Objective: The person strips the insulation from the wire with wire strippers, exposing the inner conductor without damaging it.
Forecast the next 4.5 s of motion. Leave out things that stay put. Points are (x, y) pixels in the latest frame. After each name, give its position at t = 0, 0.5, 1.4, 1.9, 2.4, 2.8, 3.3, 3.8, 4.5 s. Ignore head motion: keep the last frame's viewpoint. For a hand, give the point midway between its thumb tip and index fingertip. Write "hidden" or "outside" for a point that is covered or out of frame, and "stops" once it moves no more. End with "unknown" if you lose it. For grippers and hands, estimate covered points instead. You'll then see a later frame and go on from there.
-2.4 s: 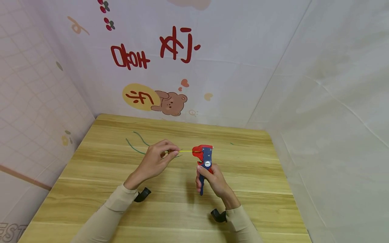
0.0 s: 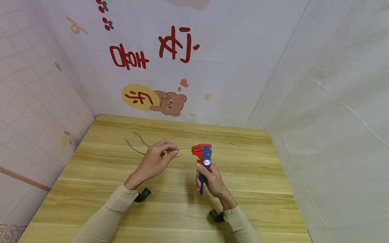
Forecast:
red and blue wire stripper: (205, 161) (207, 159) (207, 159) (208, 159) (209, 159) (209, 159) (209, 160) (210, 160) (233, 157)
yellow wire: (179, 151) (179, 150) (179, 151) (180, 150) (181, 150) (181, 151) (181, 151) (180, 151) (163, 146)
left hand: (177, 153) (177, 153) (177, 154) (178, 153) (179, 153) (179, 154) (179, 155) (174, 153) (157, 149)
right hand: (197, 173) (198, 171) (199, 171) (200, 171) (201, 171) (201, 171) (201, 172) (206, 169) (224, 164)

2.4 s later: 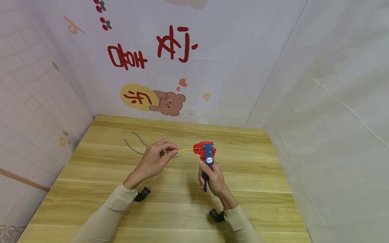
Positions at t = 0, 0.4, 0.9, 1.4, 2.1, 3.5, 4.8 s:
red and blue wire stripper: (208, 159) (208, 159) (208, 160) (209, 159) (232, 157) (214, 158) (209, 159)
yellow wire: (179, 150) (180, 151) (180, 151) (178, 151) (162, 146) (177, 149) (181, 151)
left hand: (178, 153) (178, 154) (177, 155) (173, 153) (156, 150) (175, 152) (179, 154)
right hand: (200, 171) (200, 171) (200, 172) (205, 169) (223, 164) (206, 170) (201, 171)

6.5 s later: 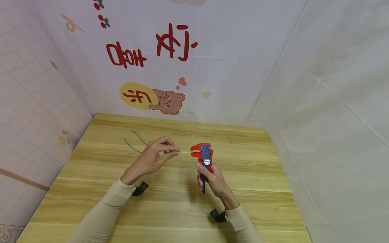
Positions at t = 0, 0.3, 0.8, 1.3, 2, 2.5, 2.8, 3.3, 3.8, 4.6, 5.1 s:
red and blue wire stripper: (205, 161) (206, 160) (215, 157) (209, 158) (205, 160) (203, 163) (203, 164) (213, 158) (208, 159) stops
left hand: (178, 154) (177, 154) (169, 152) (176, 152) (179, 154) (177, 156) (177, 156) (173, 151) (175, 152) (178, 153) (180, 153)
right hand: (197, 173) (197, 173) (206, 169) (201, 171) (197, 173) (195, 176) (195, 176) (204, 170) (199, 172) stops

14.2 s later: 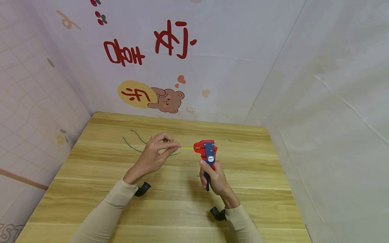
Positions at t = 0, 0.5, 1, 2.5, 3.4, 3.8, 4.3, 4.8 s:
red and blue wire stripper: (210, 157) (210, 157) (209, 157) (232, 152) (236, 151) (240, 152) (241, 153) (242, 158)
yellow wire: (176, 147) (176, 146) (172, 146) (153, 143) (155, 155) (155, 160) (156, 163) (157, 165)
left hand: (178, 150) (178, 149) (176, 149) (156, 146) (159, 157) (161, 163) (163, 165) (163, 167)
right hand: (201, 171) (202, 169) (202, 169) (223, 162) (227, 156) (235, 154) (238, 155) (238, 161)

